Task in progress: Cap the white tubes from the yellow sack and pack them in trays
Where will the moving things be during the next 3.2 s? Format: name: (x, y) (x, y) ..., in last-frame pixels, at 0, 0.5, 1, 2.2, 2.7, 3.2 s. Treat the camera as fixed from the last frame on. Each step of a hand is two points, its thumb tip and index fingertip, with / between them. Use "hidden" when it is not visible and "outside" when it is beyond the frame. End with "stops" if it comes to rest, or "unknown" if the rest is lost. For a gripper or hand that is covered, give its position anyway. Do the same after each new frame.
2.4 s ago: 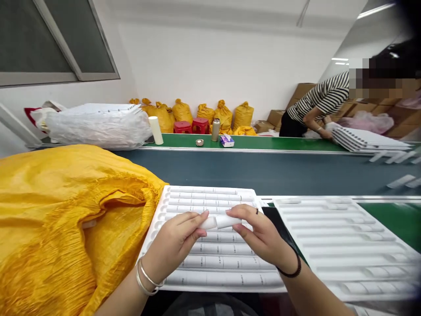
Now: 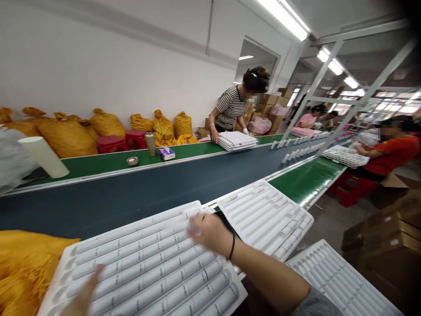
translucent white tube: (192, 228) (213, 195) (201, 224) stops
white printed cap: (197, 231) (215, 189) (203, 218) stops
white printed cap: hidden hidden (189, 213) outside outside outside
right hand: (193, 229)/(195, 223) (218, 194)/(223, 191) (199, 215)/(193, 216) outside/(128, 315) outside outside

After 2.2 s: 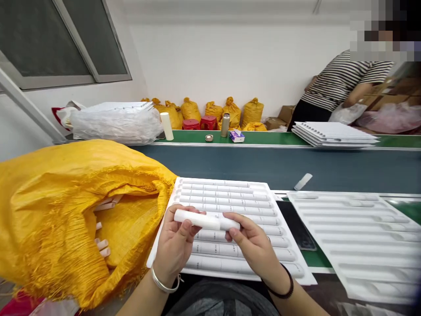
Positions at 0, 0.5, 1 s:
translucent white tube: (196, 219) (201, 233) (205, 230)
left hand: (188, 220)/(185, 211) (206, 241)/(213, 231) (206, 239)/(212, 214)
right hand: (231, 229)/(224, 216) (234, 232)/(223, 221) (224, 229)/(216, 223)

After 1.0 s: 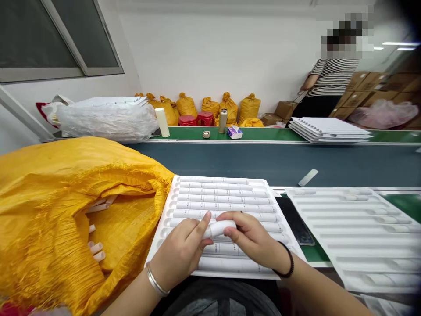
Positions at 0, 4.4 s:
yellow woven sack: (76, 219) (48, 224)
left hand: (206, 240)/(212, 214) (133, 189)/(135, 185)
right hand: (225, 229)/(216, 222) (133, 160)/(136, 157)

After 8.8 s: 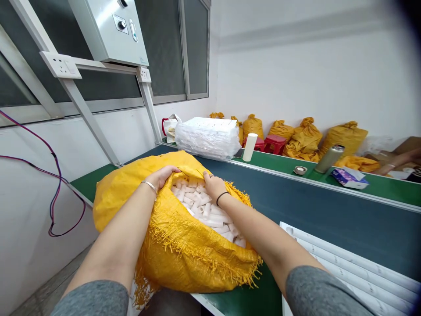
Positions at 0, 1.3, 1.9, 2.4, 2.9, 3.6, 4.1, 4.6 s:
yellow woven sack: (174, 224) (174, 225) (146, 144) (153, 164) (141, 162) (131, 174) (147, 189) (153, 188)
left hand: (185, 168)/(185, 176) (180, 303)/(179, 302) outside (72, 90)/(76, 92) (75, 85)/(78, 93) (7, 187)/(37, 187) (187, 149)/(198, 145) (229, 145)/(224, 143)
right hand: (205, 181)/(206, 173) (226, 185)/(227, 181) (204, 102)/(203, 99) (185, 159)/(177, 156) (175, 178)/(168, 167) (180, 162)/(175, 154) (178, 151)/(179, 151) (165, 210)/(164, 213)

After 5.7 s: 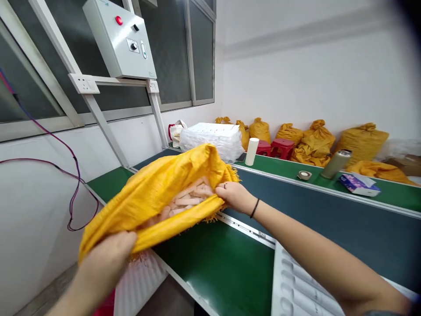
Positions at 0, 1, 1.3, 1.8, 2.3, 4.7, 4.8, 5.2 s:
yellow woven sack: (161, 197) (197, 228) (197, 221) (388, 288) stops
left hand: (132, 253)/(146, 251) (216, 228)/(213, 209) (210, 211)/(206, 197) (229, 244)/(230, 238) (224, 248)/(215, 240) unknown
right hand: (222, 197)/(219, 199) (251, 224)/(238, 212) (241, 197)/(233, 187) outside outside unknown

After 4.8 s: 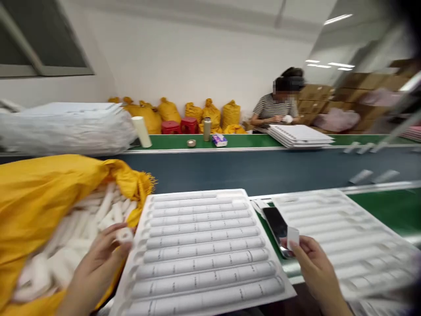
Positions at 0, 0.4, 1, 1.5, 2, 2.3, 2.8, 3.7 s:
translucent white tube: (124, 236) hidden (169, 259) (206, 237) (263, 187) stops
white printed cap: (293, 238) hidden hidden (215, 230) (268, 181) stops
translucent white tube: hidden hidden hidden hidden (111, 231) (109, 217) (172, 221) (192, 238)
white printed cap: hidden (239, 206) (239, 206) (239, 206) (239, 206) (237, 205) (231, 205) (213, 229)
left hand: (136, 246)/(136, 234) (184, 250)/(190, 232) (190, 246)/(194, 229) (200, 253)/(206, 230) (109, 227)/(111, 223) (104, 222)/(103, 216) (172, 232)/(169, 214) (196, 243)/(197, 229)
right hand: (286, 240)/(284, 237) (220, 244)/(210, 231) (217, 232)/(209, 221) (217, 241)/(212, 230) (263, 191)/(270, 191) (249, 201)/(246, 203) (238, 209)/(234, 203) (224, 230)/(213, 221)

